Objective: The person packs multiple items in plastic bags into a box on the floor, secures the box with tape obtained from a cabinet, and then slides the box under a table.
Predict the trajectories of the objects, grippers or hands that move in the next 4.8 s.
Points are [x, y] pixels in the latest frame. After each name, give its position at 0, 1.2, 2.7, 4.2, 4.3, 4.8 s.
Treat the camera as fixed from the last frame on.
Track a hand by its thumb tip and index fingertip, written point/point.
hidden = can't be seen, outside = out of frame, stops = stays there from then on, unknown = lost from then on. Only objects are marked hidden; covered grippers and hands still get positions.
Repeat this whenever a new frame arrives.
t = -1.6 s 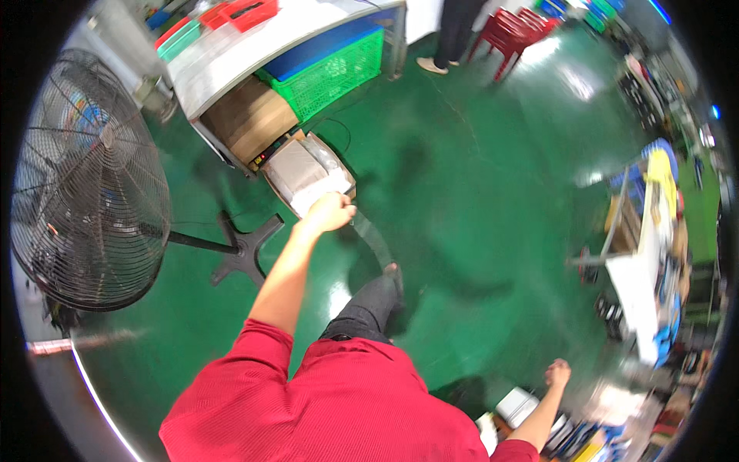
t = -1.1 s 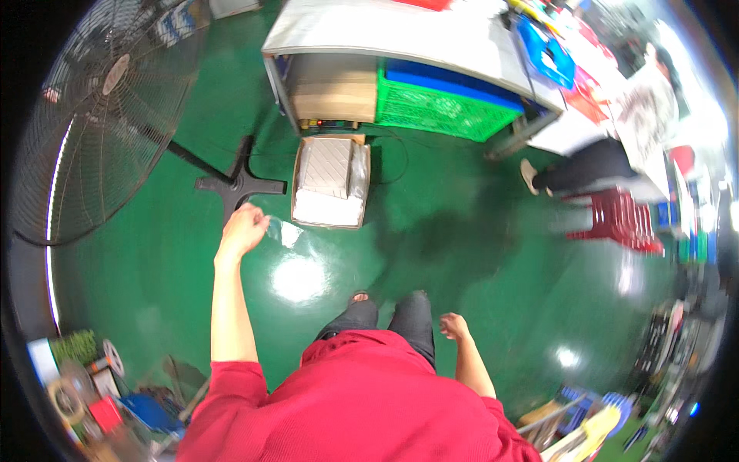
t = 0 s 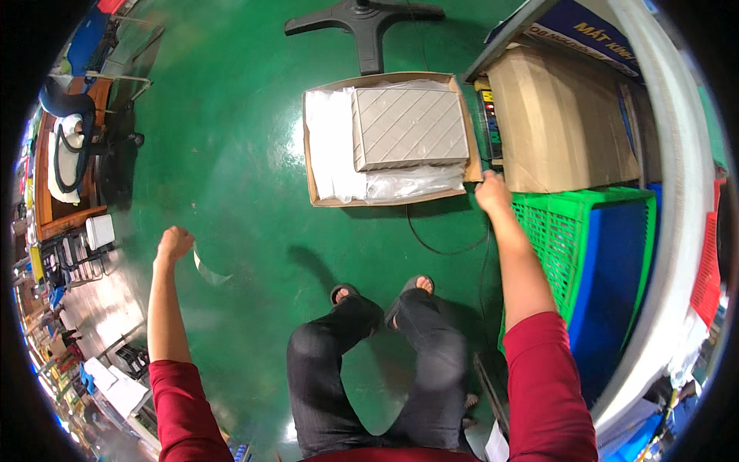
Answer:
open cardboard box filled with plastic bags and a grey bin: [390, 140] [372, 156] [372, 170] [424, 261] [430, 265] [461, 267]
strip of clear tape: [208, 271] hidden [232, 282] [317, 235] [310, 247] [325, 286]
left hand: [188, 238]/[186, 238] [181, 212]/[184, 210] [211, 210]/[215, 207] [339, 176]/[343, 170] [328, 187]/[330, 180] [346, 226]/[347, 219]
right hand: [479, 184]/[486, 176] [436, 203]/[445, 196] [392, 226]/[404, 232] [412, 315]/[420, 321] [434, 311]/[440, 317] [471, 304]/[473, 306]

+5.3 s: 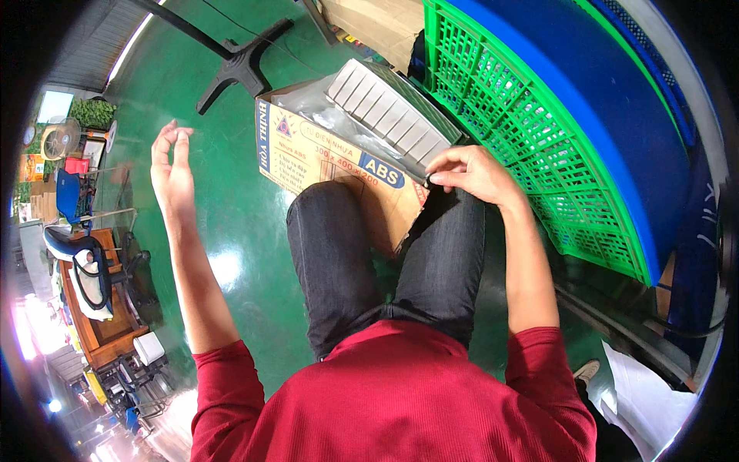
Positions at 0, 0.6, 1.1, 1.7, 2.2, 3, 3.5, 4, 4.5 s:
strip of clear tape: hidden hidden hidden [217, 105] [219, 112] [221, 108] [235, 106] [241, 109] [247, 114]
left hand: [181, 134]/[188, 131] [202, 124]/[210, 119] [161, 7]/outside unknown
right hand: [433, 185]/[431, 173] [413, 196]/[421, 179] [305, 170]/[293, 166] [255, 218]/[231, 222] [263, 220]/[237, 221] [250, 119]/[229, 119] [273, 227]/[242, 220] [269, 189]/[241, 177] [265, 138]/[254, 143]

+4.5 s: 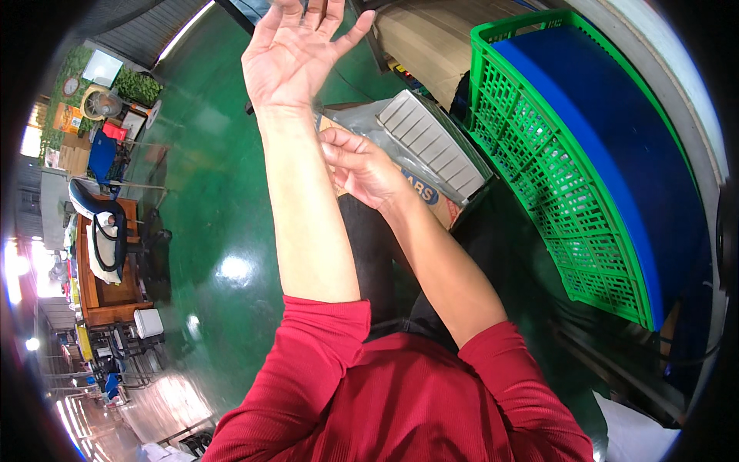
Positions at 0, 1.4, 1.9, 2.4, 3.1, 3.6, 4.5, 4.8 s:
strip of clear tape: [319, 119] [452, 213] [431, 229] [440, 218] [435, 213] [434, 209] [439, 208] [442, 208]
left hand: [276, 3]/[284, 0] [362, 169]/[367, 163] [372, 200]/[373, 195] [386, 183]/[391, 180] [373, 185]/[373, 182] [379, 175]/[375, 170] [391, 176]/[386, 171] [392, 173]/[381, 171]
right hand: [327, 144]/[316, 146] [497, 242]/[491, 212] [478, 260]/[467, 234] [485, 258]/[463, 225] [489, 241]/[491, 219] stops

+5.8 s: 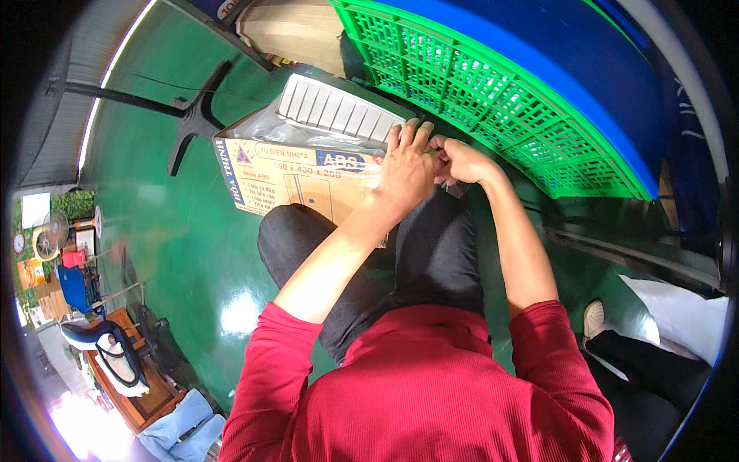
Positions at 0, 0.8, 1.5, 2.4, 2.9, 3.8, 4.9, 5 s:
open cardboard box filled with plastic bags and a grey bin: [320, 154] [323, 155] [321, 155] [325, 151] [327, 151] [319, 152] [323, 207] [323, 207]
strip of clear tape: [375, 174] [436, 173] [406, 175] [396, 167] [402, 157] [366, 164] hidden hidden
left hand: [429, 172]/[433, 153] [430, 166]/[429, 163] [403, 156]/[384, 152] [400, 148]/[383, 153] [402, 162]/[389, 154] [425, 193]/[420, 158] [227, 218]/[222, 213] [241, 195]/[231, 179]
right hand: [434, 178]/[428, 157] [460, 179]/[459, 173] [460, 176]/[462, 173] [416, 151]/[417, 141] [422, 144]/[424, 143] [423, 120]/[394, 132] [403, 239]/[418, 201] [394, 211]/[408, 176]

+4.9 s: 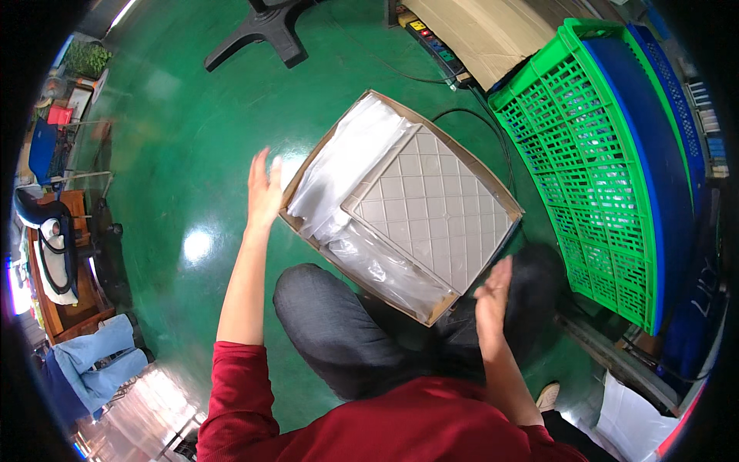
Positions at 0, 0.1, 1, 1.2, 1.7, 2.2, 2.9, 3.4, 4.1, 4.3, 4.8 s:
open cardboard box filled with plastic bags and a grey bin: [400, 207] [401, 207] [398, 199] [381, 178] [367, 47] outside outside outside outside outside outside
left hand: [276, 161]/[266, 149] [332, 146]/[321, 115] [297, 167]/[292, 168] [277, 169]/[272, 174] [183, 82]/[177, 98] outside outside outside outside outside outside
right hand: [476, 284]/[506, 255] [490, 257]/[520, 231] [491, 238]/[496, 236] [485, 193]/[489, 194] [532, 7]/[536, 19] outside outside outside outside outside outside

